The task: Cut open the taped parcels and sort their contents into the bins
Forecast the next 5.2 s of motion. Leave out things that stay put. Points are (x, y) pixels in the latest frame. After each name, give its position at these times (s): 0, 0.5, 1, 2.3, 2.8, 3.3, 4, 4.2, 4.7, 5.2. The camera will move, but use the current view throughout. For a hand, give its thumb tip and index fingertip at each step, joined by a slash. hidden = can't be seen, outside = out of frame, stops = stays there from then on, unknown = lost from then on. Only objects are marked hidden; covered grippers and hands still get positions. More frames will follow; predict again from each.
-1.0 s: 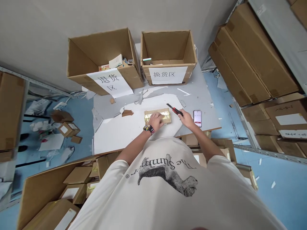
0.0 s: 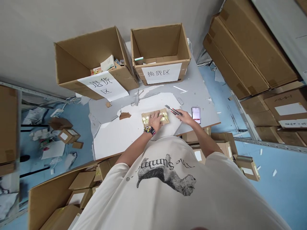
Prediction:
red and black utility knife: (176, 112) (177, 117) (176, 117) (175, 120) (180, 117) (176, 115) (173, 113) (170, 111) (168, 111) (179, 115)
left hand: (163, 124)/(164, 117) (162, 124)/(164, 116) (162, 124)/(164, 117) (162, 123)/(164, 117) (162, 123)/(164, 114) (162, 122)/(163, 115) (162, 116)/(161, 109) stops
right hand: (175, 116)/(173, 111) (179, 120)/(176, 116) (178, 122)/(175, 117) (176, 123)/(173, 121) (180, 122)/(178, 117) (174, 119)/(174, 114) (172, 117)/(171, 113) (168, 117)/(169, 110) (166, 118)/(168, 109) (179, 117)/(177, 112)

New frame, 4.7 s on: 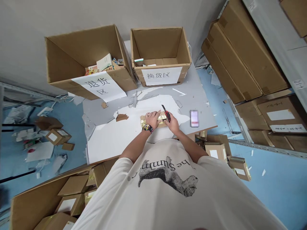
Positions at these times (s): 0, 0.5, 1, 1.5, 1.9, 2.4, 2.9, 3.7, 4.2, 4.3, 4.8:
red and black utility knife: (166, 114) (178, 118) (174, 122) (175, 120) (172, 118) (172, 117) (179, 119) (142, 121) (130, 128) (131, 128) (134, 130)
left hand: (161, 119)/(161, 110) (161, 118)/(161, 111) (162, 117)/(161, 111) (162, 117)/(162, 111) (162, 117)/(161, 111) (160, 116)/(161, 112) (162, 118)/(161, 111) (146, 120)/(146, 120) (130, 126)/(132, 126) (132, 128)/(133, 127) (134, 132)/(135, 130)
right hand: (165, 120)/(167, 112) (178, 121)/(176, 116) (175, 126)/(173, 120) (177, 124)/(174, 118) (176, 121)/(173, 117) (175, 120)/(172, 115) (182, 121)/(179, 116) (156, 125)/(151, 119) (150, 128)/(148, 121) (149, 127)/(148, 122) (147, 129)/(148, 121)

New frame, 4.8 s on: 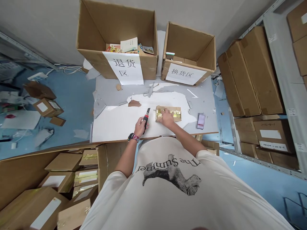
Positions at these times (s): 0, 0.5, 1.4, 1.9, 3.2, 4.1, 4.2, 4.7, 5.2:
left hand: (146, 120)/(147, 118) (149, 120)/(151, 118) (151, 119)/(152, 118) (151, 120)/(153, 119) (148, 125)/(151, 119) (142, 121)/(142, 112) (142, 123)/(143, 115) (155, 119)/(159, 116) (162, 116)/(162, 119)
right hand: (158, 120)/(159, 113) (159, 119)/(160, 114) (161, 118)/(161, 116) (161, 118)/(162, 117) (163, 114)/(159, 108) (163, 114)/(160, 111) (164, 115)/(161, 112) (173, 118)/(174, 111) (173, 120)/(173, 118)

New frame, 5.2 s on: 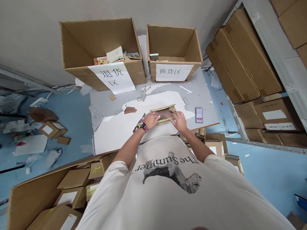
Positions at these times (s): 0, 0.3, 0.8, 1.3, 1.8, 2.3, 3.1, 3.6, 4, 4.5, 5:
small cardboard parcel with yellow tape: (164, 115) (165, 116) (167, 115) (167, 116) (167, 116) (167, 114) (167, 115) (166, 116) (167, 115) (168, 116) (174, 119)
orange booklet with colorful cover: hidden hidden hidden hidden hidden hidden hidden hidden (166, 117) (164, 113) (165, 110)
left hand: (159, 117)/(159, 120) (159, 123)/(160, 119) (159, 121)/(159, 121) (156, 124)/(155, 112) (157, 126)/(153, 108) (156, 126)/(153, 108) (158, 120)/(159, 117) (159, 120)/(160, 114) (161, 121)/(161, 116) (152, 118)/(156, 115) (154, 117)/(159, 110)
right hand: (170, 119)/(170, 117) (172, 121)/(170, 122) (169, 117)/(166, 111) (171, 119)/(171, 110) (171, 119)/(170, 115) (177, 115)/(173, 108) (173, 114)/(170, 110) (173, 114)/(170, 109) (174, 114)/(170, 109) (174, 112)/(170, 109) (174, 110)/(169, 110)

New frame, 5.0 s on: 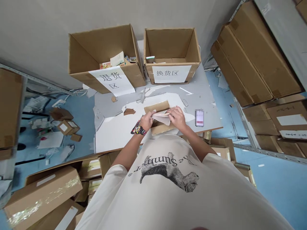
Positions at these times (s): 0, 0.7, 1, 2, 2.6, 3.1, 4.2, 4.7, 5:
orange booklet with colorful cover: (161, 113) (178, 104) (176, 105) (164, 108) (161, 106) (158, 106) stops
white foam wrapping sheet: (162, 119) (154, 113) (153, 104) (155, 119) (156, 120) (154, 123) (155, 122) (163, 120) (158, 120)
left hand: (150, 119)/(156, 113) (148, 113)/(148, 107) (148, 111)/(146, 105) (155, 105)/(155, 102) (150, 106)/(151, 103) (144, 103)/(143, 105) (145, 107)/(143, 104) (145, 108)/(142, 111) (146, 106)/(145, 105)
right hand: (169, 113)/(165, 113) (186, 105)/(185, 105) (185, 106)/(182, 106) (175, 113)/(170, 110) (172, 106)/(173, 99) (170, 109)/(172, 108) (174, 107)/(174, 106) (173, 109)/(173, 111) (170, 107)/(170, 106)

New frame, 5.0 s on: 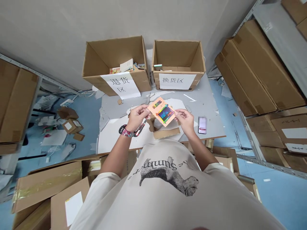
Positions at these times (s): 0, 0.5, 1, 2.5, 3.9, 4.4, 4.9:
small cardboard parcel with yellow tape: (165, 128) (165, 128) (165, 128) (164, 125) (163, 127) (170, 129) (238, 165)
orange booklet with colorful cover: (162, 111) (161, 120) (135, 79) (112, 70) (112, 70) (112, 70) hidden
white foam wrapping sheet: (163, 125) (171, 123) (166, 120) (165, 125) (166, 125) (173, 130) (234, 162)
left hand: (152, 110)/(151, 109) (155, 119)/(153, 119) (131, 85)/(129, 85) (169, 128)/(165, 127) (153, 130)/(151, 127) (158, 126)/(157, 126) (212, 145)/(210, 140)
right hand: (175, 112)/(175, 111) (172, 116)/(172, 116) (175, 117)/(175, 116) (179, 122)/(179, 114) (177, 128)/(179, 131) (184, 141)/(185, 141) (247, 189)/(239, 184)

